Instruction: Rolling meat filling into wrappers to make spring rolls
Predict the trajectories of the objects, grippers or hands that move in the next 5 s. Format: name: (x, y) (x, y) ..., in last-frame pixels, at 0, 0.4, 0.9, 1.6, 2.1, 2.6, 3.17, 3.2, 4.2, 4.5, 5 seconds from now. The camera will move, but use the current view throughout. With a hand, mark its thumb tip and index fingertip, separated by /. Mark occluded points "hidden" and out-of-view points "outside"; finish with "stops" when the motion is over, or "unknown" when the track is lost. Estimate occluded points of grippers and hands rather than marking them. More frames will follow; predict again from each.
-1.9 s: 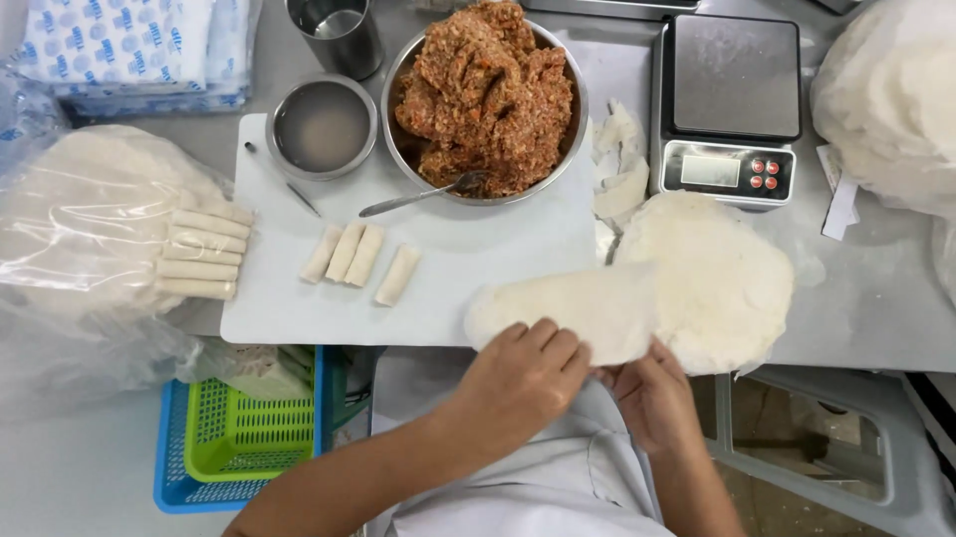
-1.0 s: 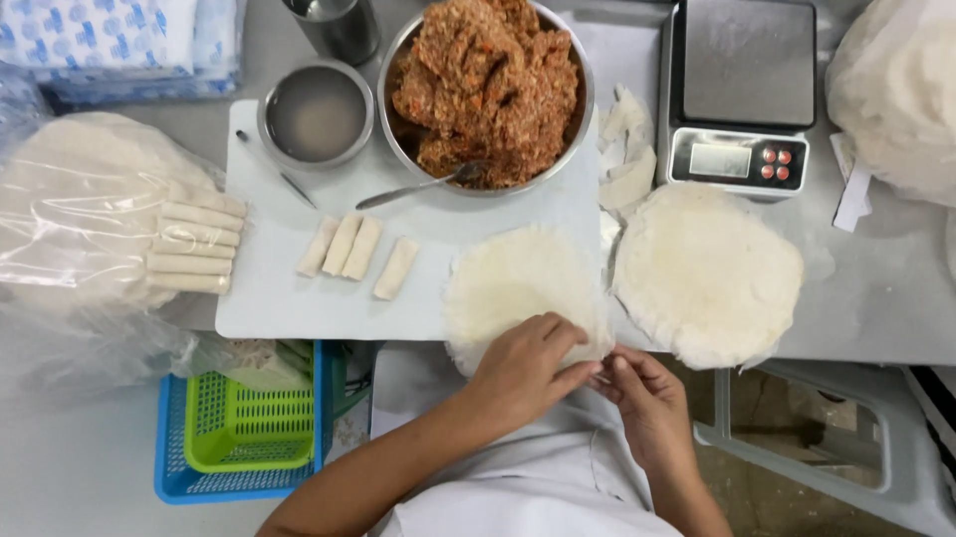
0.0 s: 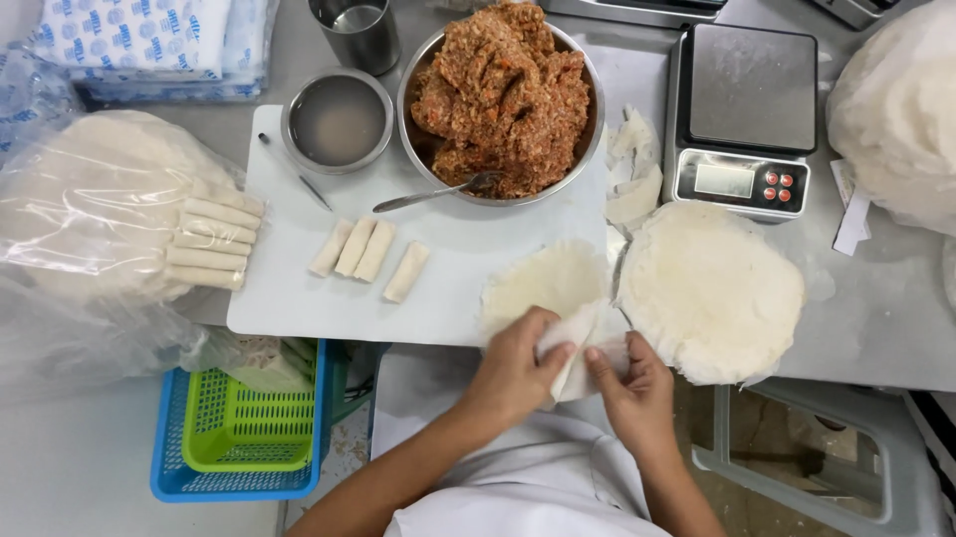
thin round spring roll wrapper: (553, 310) (576, 321) (529, 313) (531, 283) (534, 284) (534, 286) (547, 291) (549, 295) (565, 327) (495, 290) (528, 402)
thin round spring roll wrapper: hidden hidden hidden hidden hidden hidden hidden hidden (618, 313) (723, 320) (709, 296)
thin round spring roll wrapper: hidden hidden (684, 328) (710, 293) (710, 293) (710, 293) (710, 293) (710, 293) (710, 293) (710, 293) hidden
left hand: (570, 346)/(560, 334) (564, 347)/(569, 335) (476, 276)/(469, 305) (593, 352)/(579, 331) (584, 343)/(577, 346) (578, 342)/(579, 343) (583, 343)/(558, 339) (583, 342)/(559, 334) (550, 300)/(548, 297) (422, 263)/(430, 259) (553, 378)/(541, 292)
right hand: (589, 351)/(600, 360) (613, 335)/(613, 338) (752, 306)/(743, 328) (602, 359)/(589, 338) (588, 352)/(587, 341) (589, 354)/(589, 346) (582, 344)/(591, 344) (580, 344)/(588, 349) (658, 299)/(649, 303) (794, 297)/(793, 299) (573, 392)/(543, 375)

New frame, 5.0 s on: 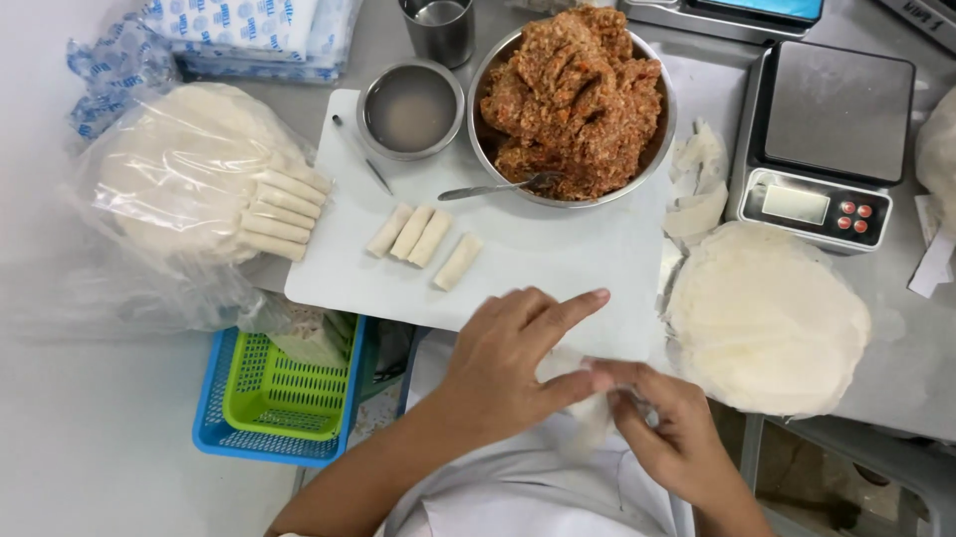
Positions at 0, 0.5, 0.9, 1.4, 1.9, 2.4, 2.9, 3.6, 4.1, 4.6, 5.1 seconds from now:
thin round spring roll wrapper: (580, 400) (570, 286) (567, 284) (567, 284) (567, 284) (567, 284) (567, 284) (567, 284) (566, 288) (565, 272) (554, 266)
metal fork: (500, 188) (500, 188) (519, 176) (515, 136) (507, 165) (520, 293) (503, 305) (520, 181) (493, 185) stops
left hand: (607, 379)/(602, 293) (517, 239)/(511, 228) (497, 185)/(506, 179) (489, 146)/(504, 142) (484, 175)/(500, 173) (503, 285)/(517, 298) (472, 308)/(488, 306) (501, 181)/(515, 179) (522, 337)/(519, 337) (547, 291)/(549, 279) (513, 289)/(516, 274)
right hand: (616, 399)/(589, 378) (631, 259)/(637, 231) (532, 322)/(536, 272) (530, 320)/(538, 270) (531, 321)/(538, 270) (582, 353)/(611, 301) (574, 349)/(597, 297) (574, 338)/(583, 313) (607, 356)/(593, 360) (615, 298)/(598, 279) (575, 287)/(563, 276)

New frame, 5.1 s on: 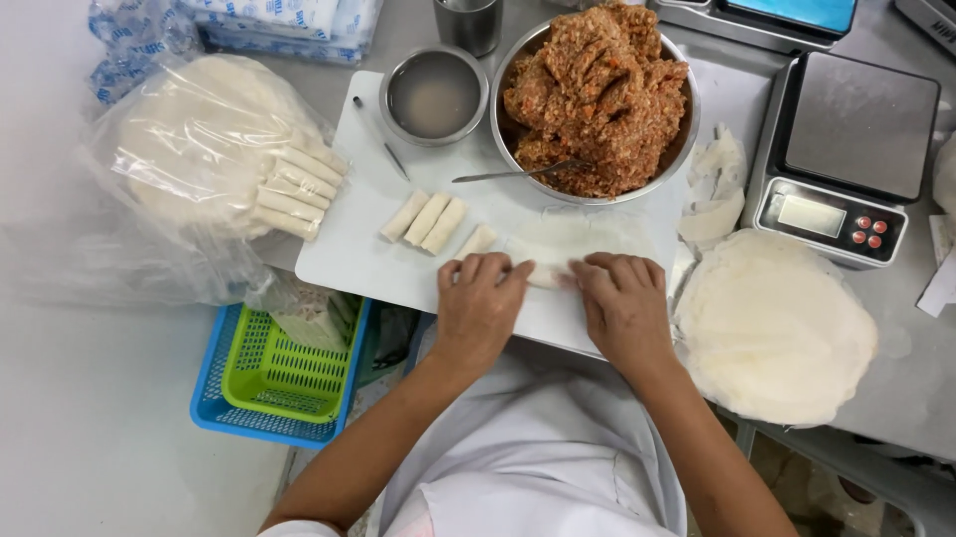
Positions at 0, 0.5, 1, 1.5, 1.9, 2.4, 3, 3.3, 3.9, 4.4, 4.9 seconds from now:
thin round spring roll wrapper: (568, 260) (599, 261) (601, 260) (577, 259) (577, 251) (578, 281) (581, 290) (580, 285) (579, 283) (585, 270) (599, 262)
left hand: (523, 281)/(527, 266) (565, 290)/(572, 285) (562, 297)/(570, 290) (538, 254)/(556, 240) (504, 158)/(519, 161) (407, 146)/(424, 145) (553, 329)/(618, 249) (552, 247)/(582, 227) (559, 324)/(576, 304) (582, 296)/(578, 292) (585, 276)/(582, 277)
right hand: (585, 283)/(574, 271) (658, 312)/(651, 302) (649, 309)/(635, 301) (584, 305)/(577, 297) (586, 298)/(567, 281) (571, 345)/(571, 316) (569, 342)/(565, 320) (563, 340)/(565, 320) (590, 334)/(589, 326) (596, 300)/(593, 296) (603, 276)/(603, 278)

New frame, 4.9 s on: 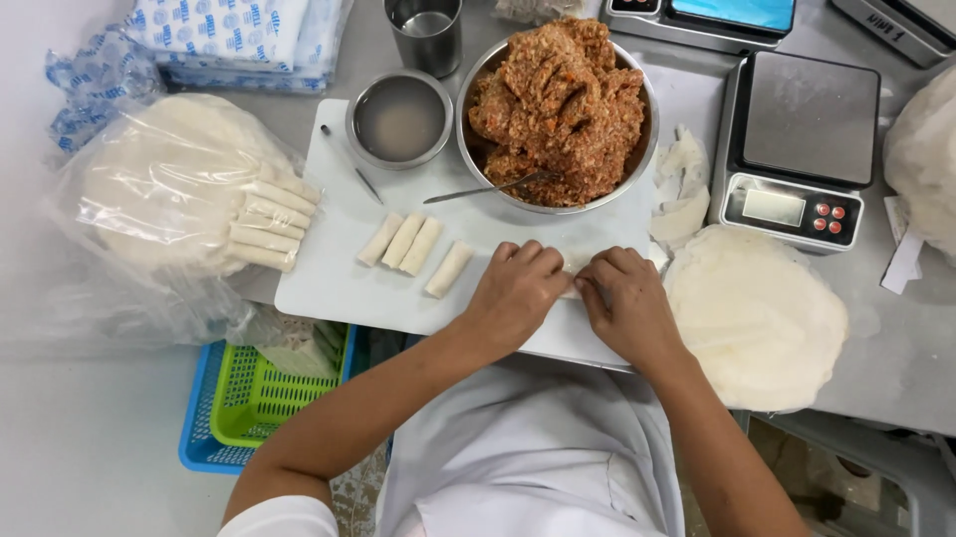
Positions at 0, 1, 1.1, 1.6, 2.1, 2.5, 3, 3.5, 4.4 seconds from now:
thin round spring roll wrapper: (575, 268) (573, 258) (570, 252) (556, 314) (507, 253) (408, 238) (399, 247) stops
thin round spring roll wrapper: (754, 318) (754, 318) (754, 318) (754, 318) (754, 318) (744, 324) (606, 321) (552, 400) (550, 290)
left hand: (564, 283)/(561, 284) (554, 269)/(558, 249) (551, 260)/(557, 242) (538, 315)/(542, 300) (509, 264)/(510, 250) (415, 245)/(402, 224) (554, 297)/(543, 243) (581, 386)/(575, 330) (472, 173)/(481, 178)
right hand: (581, 281)/(581, 283) (585, 275)/(581, 255) (585, 269)/(580, 248) (579, 322)/(571, 307) (584, 338)/(578, 317) (725, 348)/(722, 341) (674, 349)/(683, 326) (593, 379)/(568, 354) (537, 318)/(550, 276)

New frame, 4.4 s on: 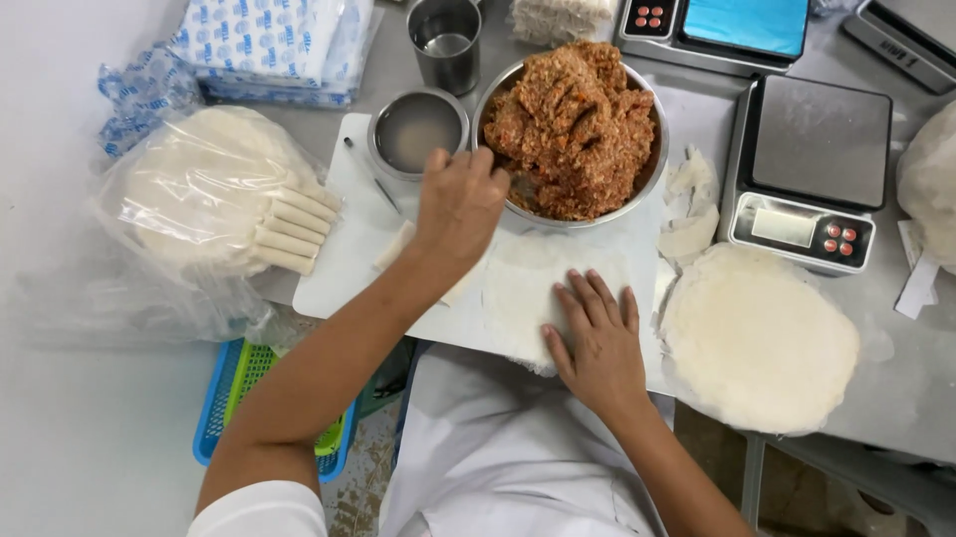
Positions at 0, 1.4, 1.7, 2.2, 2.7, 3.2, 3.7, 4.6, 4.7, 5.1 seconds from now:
thin round spring roll wrapper: (556, 298) (556, 298) (556, 298) (556, 298) (553, 287) (551, 278) (577, 280) (558, 282) (556, 280) (577, 311)
metal fork: (508, 185) (511, 324) (518, 299) (518, 206) (501, 204) stops
left hand: (485, 186)/(494, 190) (483, 335)/(505, 326) (492, 310)/(509, 304) (500, 223)/(523, 213) (517, 301)/(518, 291) (536, 315)/(534, 297) (543, 318)/(556, 302) (530, 268)/(543, 260) (531, 255)/(544, 252) (402, 178)/(423, 182)
right hand: (545, 327)/(558, 288) (561, 365)/(592, 321) (560, 364)/(593, 320) (621, 367)/(595, 360) (612, 313)/(598, 302) (567, 307)/(567, 302) (621, 334)/(615, 319) (553, 330)/(543, 309) (561, 318)/(545, 300) (573, 367)/(571, 346)

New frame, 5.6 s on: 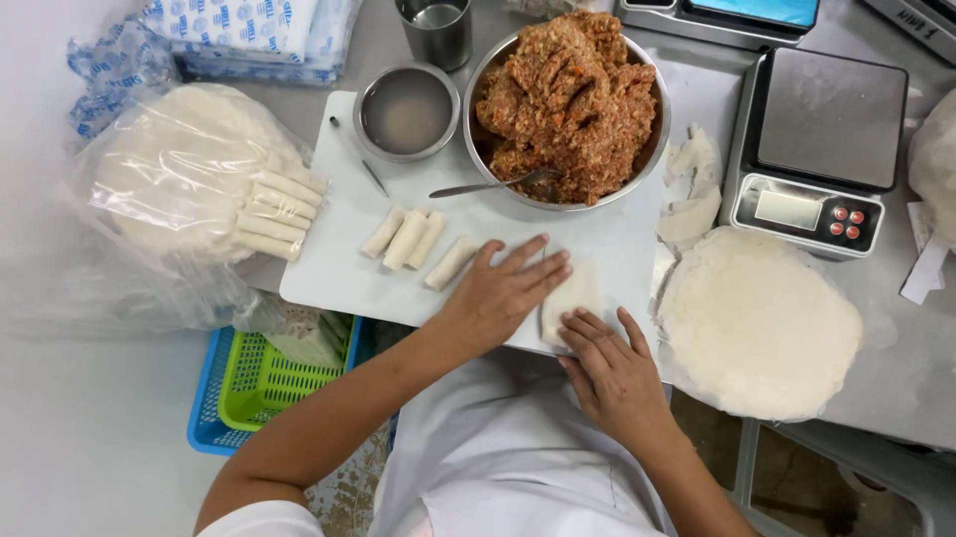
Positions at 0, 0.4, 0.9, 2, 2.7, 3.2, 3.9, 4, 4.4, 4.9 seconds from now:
thin round spring roll wrapper: (572, 303) (571, 304) (569, 304) (582, 282) (576, 260) (577, 275) (540, 257) (491, 247) (445, 244) (438, 244)
thin round spring roll wrapper: (759, 322) (759, 322) (759, 322) (759, 322) (759, 322) (759, 322) (759, 322) (759, 322) (758, 321) (564, 289)
finished spring roll: (450, 263) (450, 263) (450, 263) (450, 263) (450, 263) (450, 263) (450, 263) (452, 261) (462, 253) (450, 238)
left hand: (532, 288)/(568, 267) (543, 282)/(596, 256) (554, 293)/(571, 271) (577, 294)/(574, 289) (557, 253)/(557, 251) (561, 287)/(565, 265) (547, 268)/(552, 247) (497, 259)/(493, 247) (458, 258)/(454, 244) (476, 269)/(498, 252)
right hand: (564, 356)/(560, 332) (565, 356)/(558, 334) (583, 352)/(583, 324) (591, 277)/(592, 280) (593, 256)/(600, 258) (592, 293)/(589, 275) (595, 321)/(595, 294) (630, 331)/(634, 309) (718, 328)/(718, 332) (543, 379)/(531, 352)

